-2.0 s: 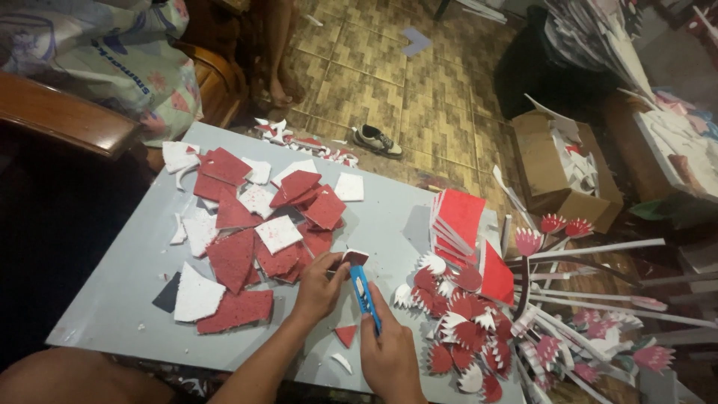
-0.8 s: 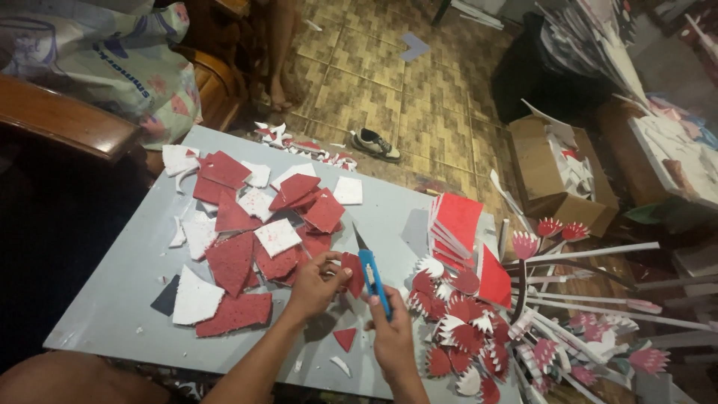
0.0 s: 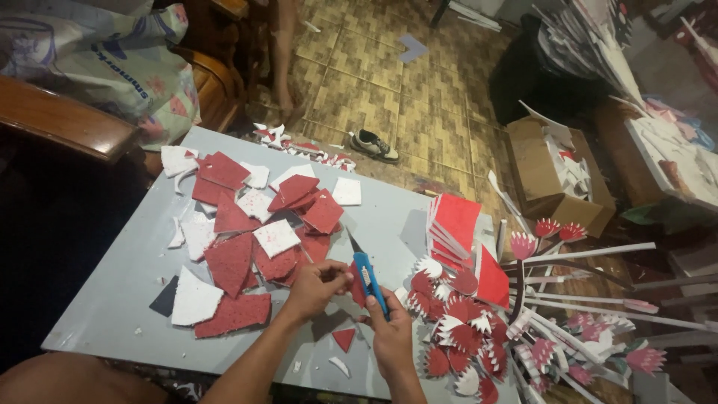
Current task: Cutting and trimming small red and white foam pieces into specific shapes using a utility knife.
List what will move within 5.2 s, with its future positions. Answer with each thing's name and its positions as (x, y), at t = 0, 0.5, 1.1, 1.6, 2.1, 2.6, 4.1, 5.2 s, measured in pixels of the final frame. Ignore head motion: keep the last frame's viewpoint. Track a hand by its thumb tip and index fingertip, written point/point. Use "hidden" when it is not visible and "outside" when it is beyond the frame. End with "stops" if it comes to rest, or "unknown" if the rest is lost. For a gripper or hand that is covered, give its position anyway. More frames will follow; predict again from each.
blue utility knife: (368, 275) (369, 294) (356, 295) (356, 295) (361, 299) (363, 298) (365, 294) (367, 291)
small red foam petal piece: (358, 283) (350, 268) (350, 263) (350, 262) (351, 262) (351, 263) (353, 267) (345, 258)
left hand: (351, 275)/(352, 272) (342, 263)/(341, 262) (342, 263)/(340, 260) (342, 262)/(340, 261) (343, 261)/(343, 259) (344, 263)/(343, 258) (346, 266)/(346, 265) (338, 257)/(341, 251)
right hand: (369, 295)/(366, 285) (370, 323)/(377, 291) (352, 323)/(361, 291) (354, 323)/(362, 291) (363, 331)/(366, 297) (366, 330)/(369, 298) (368, 327)/(372, 292) (373, 319)/(378, 285)

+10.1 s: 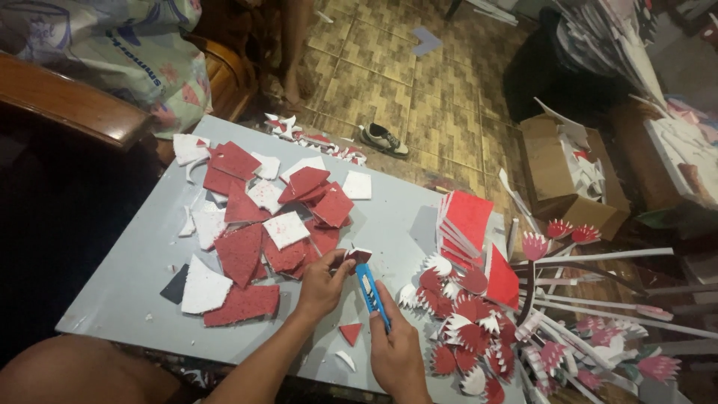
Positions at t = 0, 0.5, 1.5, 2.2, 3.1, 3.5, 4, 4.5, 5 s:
blue utility knife: (369, 290) (372, 292) (415, 269) (379, 276) (372, 288) stops
small red foam petal piece: (358, 257) (358, 256) (357, 266) (365, 289) (351, 259) stops
right hand: (376, 312)/(377, 281) (378, 310)/(378, 284) (408, 293)/(405, 304) (371, 296)/(381, 302) (369, 316)/(380, 285) (361, 317)/(370, 286) (362, 318)/(370, 287) (365, 319)/(371, 287) (367, 322)/(376, 287)

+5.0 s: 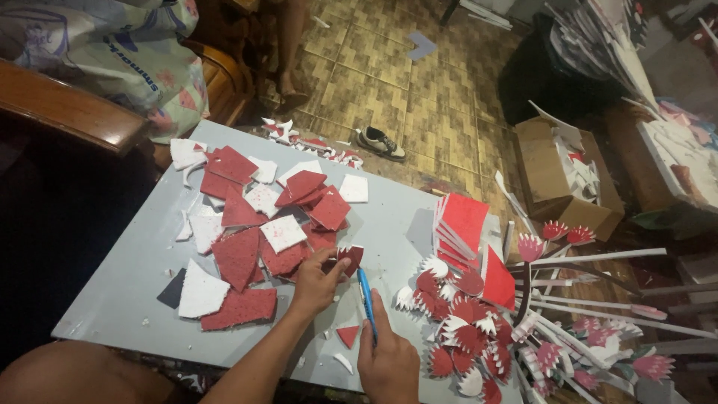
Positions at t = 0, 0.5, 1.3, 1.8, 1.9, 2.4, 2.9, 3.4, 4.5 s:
blue utility knife: (366, 294) (365, 291) (366, 293) (385, 289) (380, 293) (383, 290) (370, 294) stops
right hand: (364, 325)/(373, 290) (363, 320)/(371, 286) (365, 321)/(372, 287) (391, 312)/(396, 286) (384, 317)/(394, 285) (387, 317)/(395, 283) (375, 321)/(381, 285) (372, 322)/(377, 287) (371, 321)/(375, 284)

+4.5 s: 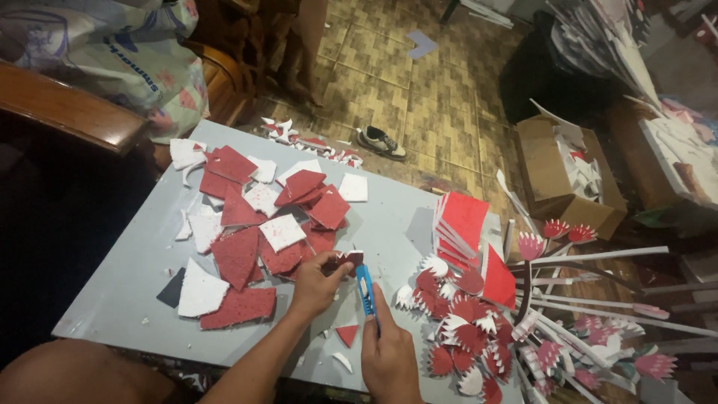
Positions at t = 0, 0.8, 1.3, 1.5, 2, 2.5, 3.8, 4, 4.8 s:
left hand: (350, 264)/(347, 260) (346, 261)/(345, 254) (345, 260)/(345, 256) (347, 263)/(345, 257) (347, 263)/(345, 259) (345, 262)/(344, 257) (346, 264)/(342, 242) (347, 264)/(345, 247) (347, 264)/(349, 251)

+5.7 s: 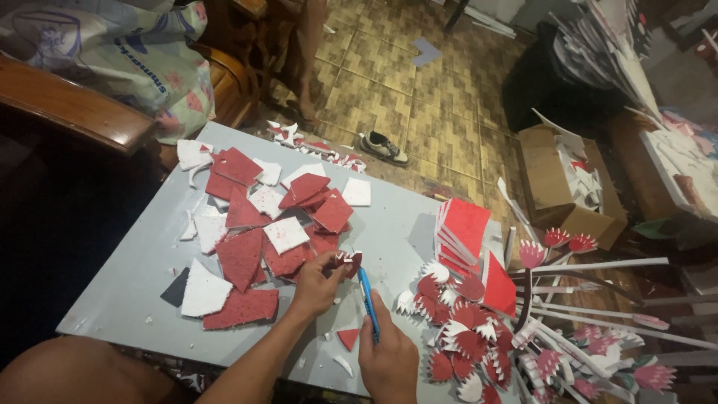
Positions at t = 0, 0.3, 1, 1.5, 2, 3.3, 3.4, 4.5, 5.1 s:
blue utility knife: (368, 295) (367, 298) (368, 298) (384, 294) (373, 296) stops
right hand: (366, 322)/(372, 293) (366, 326)/(373, 295) (366, 324)/(373, 293) (390, 320)/(395, 289) (377, 320)/(384, 289) stops

